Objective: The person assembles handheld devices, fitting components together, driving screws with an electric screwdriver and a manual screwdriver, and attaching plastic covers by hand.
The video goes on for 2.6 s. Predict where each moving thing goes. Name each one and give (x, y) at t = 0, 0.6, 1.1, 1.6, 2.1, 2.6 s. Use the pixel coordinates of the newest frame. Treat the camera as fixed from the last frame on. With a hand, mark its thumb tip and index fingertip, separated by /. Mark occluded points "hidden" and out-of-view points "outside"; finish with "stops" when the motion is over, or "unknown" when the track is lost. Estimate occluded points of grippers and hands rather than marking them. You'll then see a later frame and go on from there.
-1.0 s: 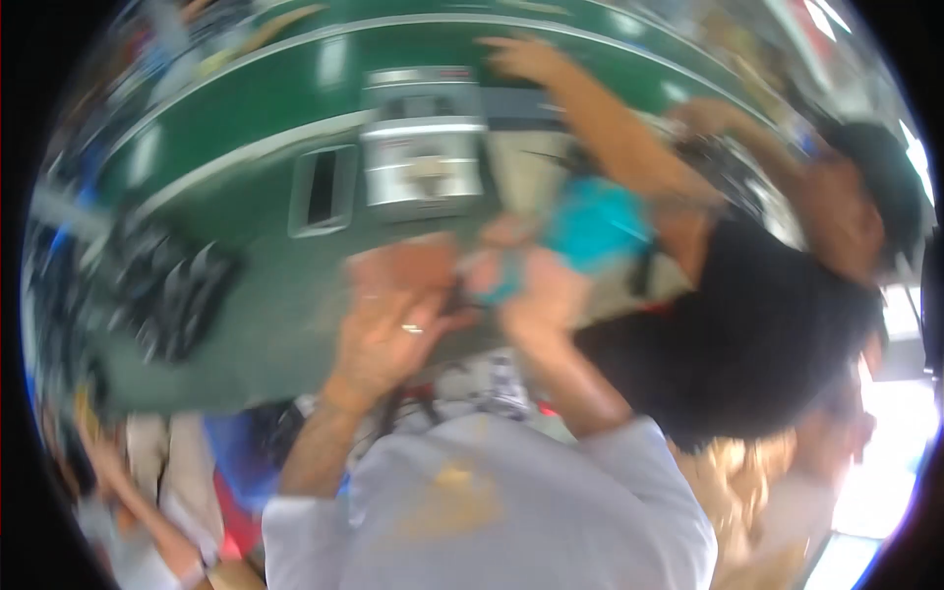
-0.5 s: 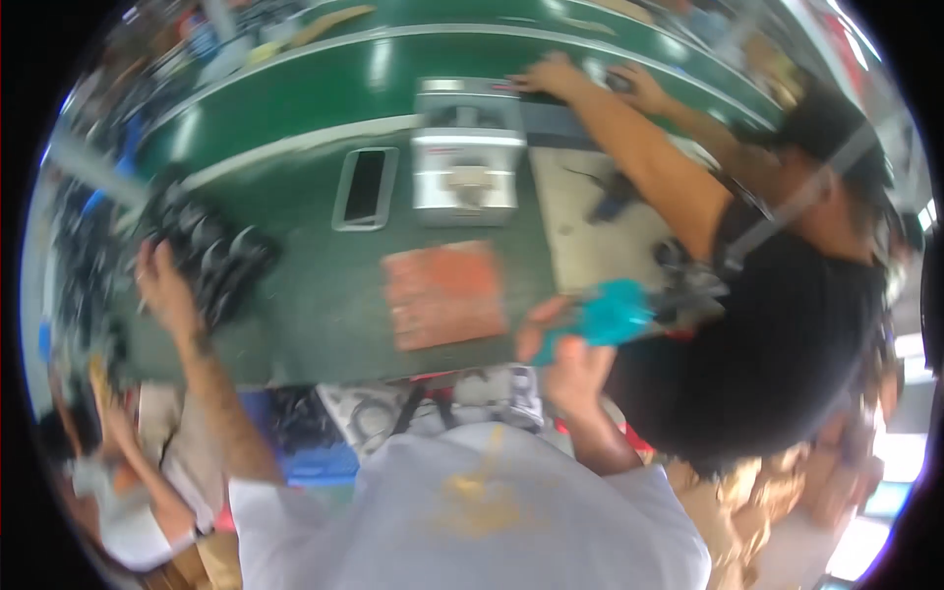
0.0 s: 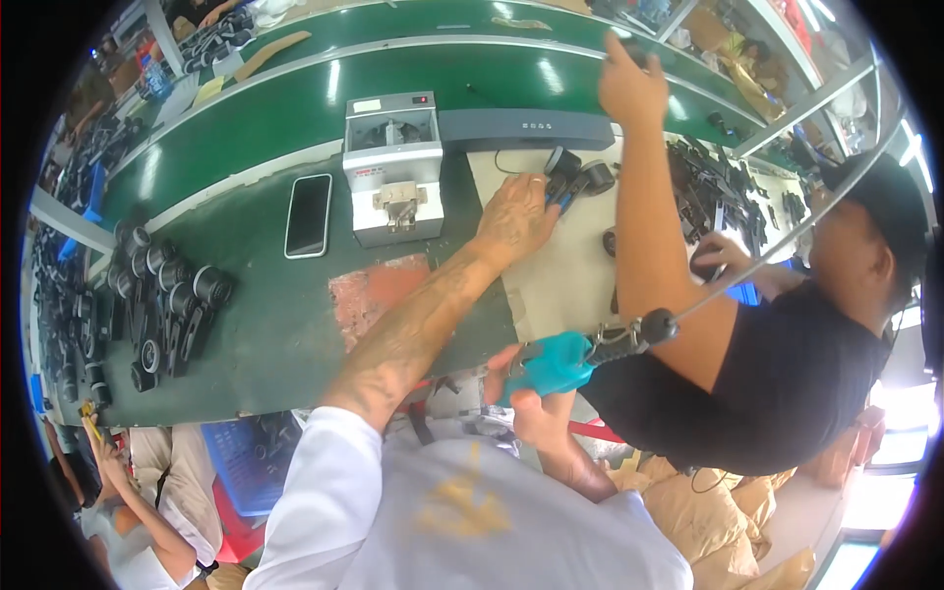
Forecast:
teal electric screwdriver: (552, 364) (575, 344) (503, 171) (428, 145) (466, 191) (467, 200)
black handheld device with round head: (559, 177) (547, 226) (414, 296) (402, 297) stops
left hand: (555, 209)/(539, 182) (526, 246)/(518, 228) (424, 308)/(420, 279) (428, 302)/(418, 269) stops
right hand: (514, 401)/(496, 359) (545, 375)/(523, 334) (474, 180)/(451, 168) (394, 154)/(393, 159) (431, 200)/(422, 197) (434, 209)/(430, 218)

